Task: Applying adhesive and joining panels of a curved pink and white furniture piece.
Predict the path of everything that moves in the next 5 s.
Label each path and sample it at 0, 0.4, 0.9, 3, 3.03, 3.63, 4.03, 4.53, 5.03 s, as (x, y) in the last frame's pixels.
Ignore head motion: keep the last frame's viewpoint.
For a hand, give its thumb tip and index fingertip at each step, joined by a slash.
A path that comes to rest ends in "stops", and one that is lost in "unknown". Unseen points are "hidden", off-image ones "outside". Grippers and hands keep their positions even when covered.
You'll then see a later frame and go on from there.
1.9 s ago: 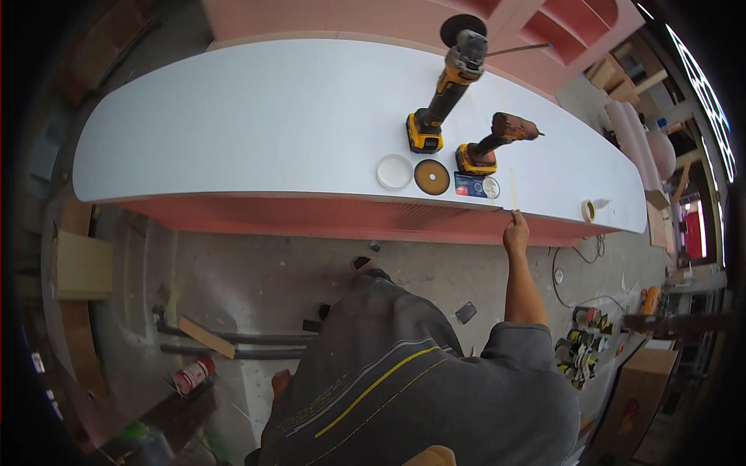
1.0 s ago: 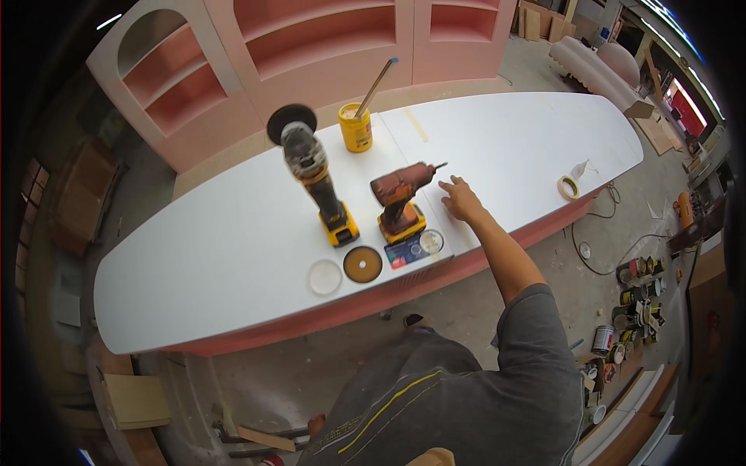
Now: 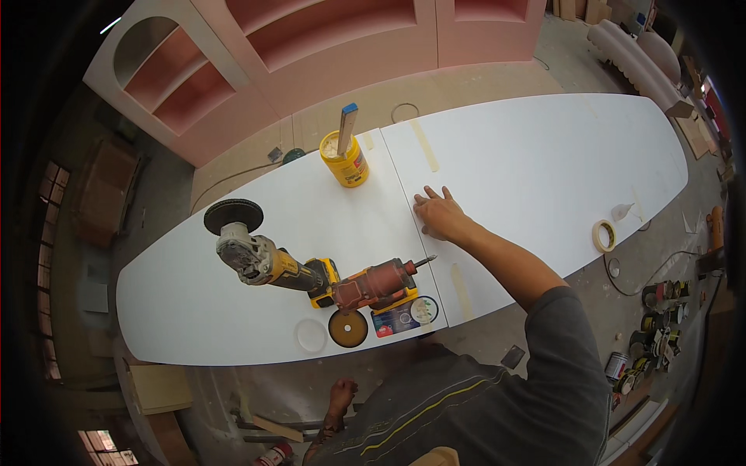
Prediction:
left hand: (351, 380)/(354, 382) (347, 411)/(349, 415) (339, 402)/(343, 401) (176, 419)/(180, 418) (172, 415)/(175, 414) (167, 408)/(167, 410) (149, 382)/(149, 383) (126, 308)/(129, 308) (131, 283)/(132, 284)
right hand: (432, 229)/(424, 215) (430, 213)/(424, 198) (476, 263)/(482, 247) (145, 380)/(148, 374) (142, 377)/(144, 371) (124, 350)/(126, 344) (119, 325)/(120, 317) (123, 291)/(126, 287) (145, 264)/(149, 268)

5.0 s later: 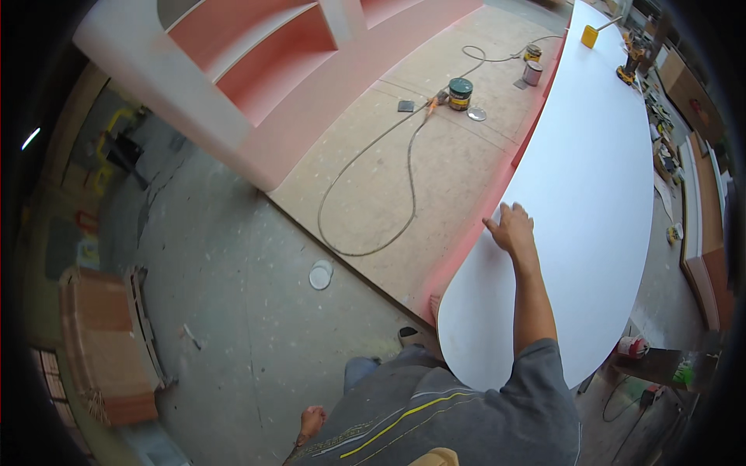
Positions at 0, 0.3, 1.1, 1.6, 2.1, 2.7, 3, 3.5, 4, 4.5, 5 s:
left hand: (323, 403)/(325, 404) (306, 345)/(309, 349) (309, 240)/(310, 242) (356, 141)/(355, 148) (385, 116)/(382, 123) (428, 65)/(427, 71) (449, 58)/(448, 63) (462, 29)/(460, 35) (460, 50)/(454, 54) (482, 20)/(480, 25) (472, 31)/(470, 34)
right hand: (487, 221)/(504, 215) (490, 224)/(508, 220) (493, 254)/(516, 237) (524, 203)/(532, 221) (534, 105)/(546, 116) (538, 61)/(551, 76) (539, 55)/(550, 68) (557, 39)/(565, 46) (556, 46)/(572, 55) (558, 49)/(576, 62) (573, 24)/(580, 26)

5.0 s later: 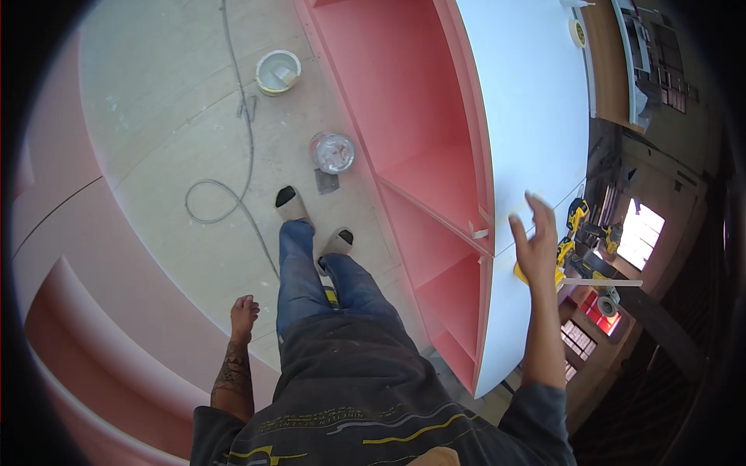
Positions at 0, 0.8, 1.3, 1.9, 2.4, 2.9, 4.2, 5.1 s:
left hand: (251, 295)/(254, 297) (274, 294)/(279, 297) (267, 277)/(271, 280) (253, 232)/(255, 232) (222, 268)/(225, 257) (318, 206)/(309, 196) (238, 222)/(235, 219) (263, 223)/(258, 218)
right hand: (514, 219)/(530, 195) (514, 212)/(519, 172) (509, 208)/(519, 170) (470, 171)/(488, 146) (363, 321)/(367, 315) (329, 341)/(324, 337) (330, 337)/(327, 335) (481, 304)/(488, 297)

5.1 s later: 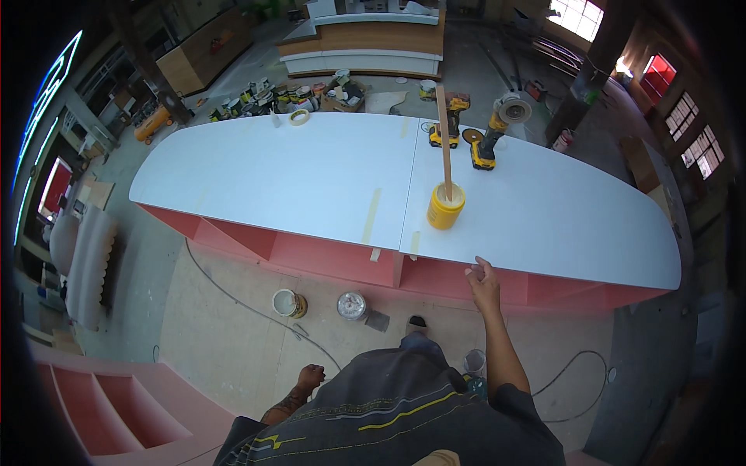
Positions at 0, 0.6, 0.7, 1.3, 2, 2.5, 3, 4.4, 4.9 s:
yellow glue tub with wooden stick: (445, 206) (446, 202) (448, 204) (468, 213) stops
left hand: (325, 370)/(325, 370) (339, 335)/(338, 338) (338, 348)/(338, 350) (344, 417)/(347, 418) (334, 419)/(338, 419) (332, 418)/(336, 419) (321, 395)/(324, 396) (330, 404)/(333, 405) (340, 409)/(344, 410)
right hand: (468, 271)/(479, 258) (433, 215)/(468, 181) (437, 213)/(474, 183) (470, 234)/(498, 221) (445, 347)/(452, 343) (439, 346)/(446, 338) (448, 354)/(454, 351) (448, 361)/(456, 355) (453, 355)/(461, 348)

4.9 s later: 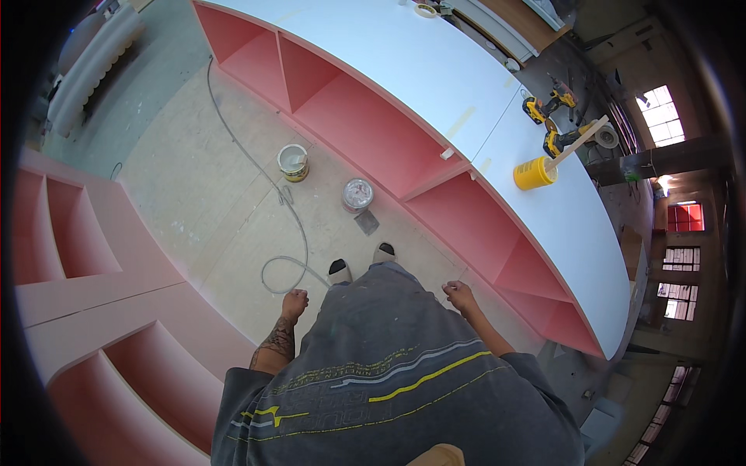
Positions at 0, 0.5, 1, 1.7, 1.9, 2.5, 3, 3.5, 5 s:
yellow and black cordless impact driver: (548, 104) (548, 104) (548, 104) (548, 104) (548, 104) (548, 104) (548, 104) (548, 104) (535, 112)
left hand: (305, 291)/(307, 294) (302, 292)/(304, 294) (306, 292)/(308, 294) (299, 290)/(299, 291) (293, 287)/(293, 289) (277, 265)/(275, 263) (299, 274)/(298, 275) (304, 296)/(306, 299) (311, 237)/(310, 243)
right hand: (441, 285)/(447, 284) (438, 281)/(443, 278) (440, 290)/(445, 287) (429, 287)/(435, 285) (425, 281)/(431, 279) (407, 295)/(411, 298) (424, 293)/(429, 294) (439, 293)/(443, 293) (551, 104)/(560, 94)

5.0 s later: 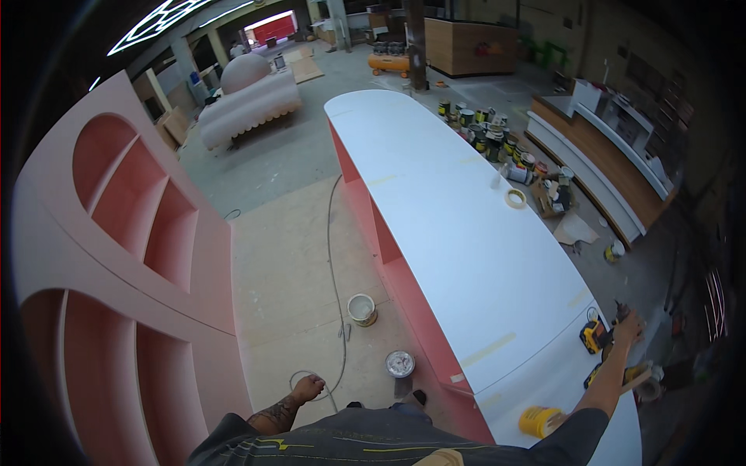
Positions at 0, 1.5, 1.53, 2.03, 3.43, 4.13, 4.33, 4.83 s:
yellow and black cordless impact driver: (605, 331) (361, 381) (364, 385) (421, 381) (437, 386) stops
left hand: (325, 382)/(324, 384) (366, 382)/(371, 374) (368, 381)/(372, 377) (428, 372)/(426, 375) (441, 379)/(437, 382) stops
right hand: (623, 324)/(637, 310) (453, 371)/(468, 361) (478, 368)/(492, 356) (514, 391)/(541, 383) (536, 436)/(549, 404) (564, 441)/(560, 411) (563, 440)/(558, 411) (562, 441)/(553, 414)

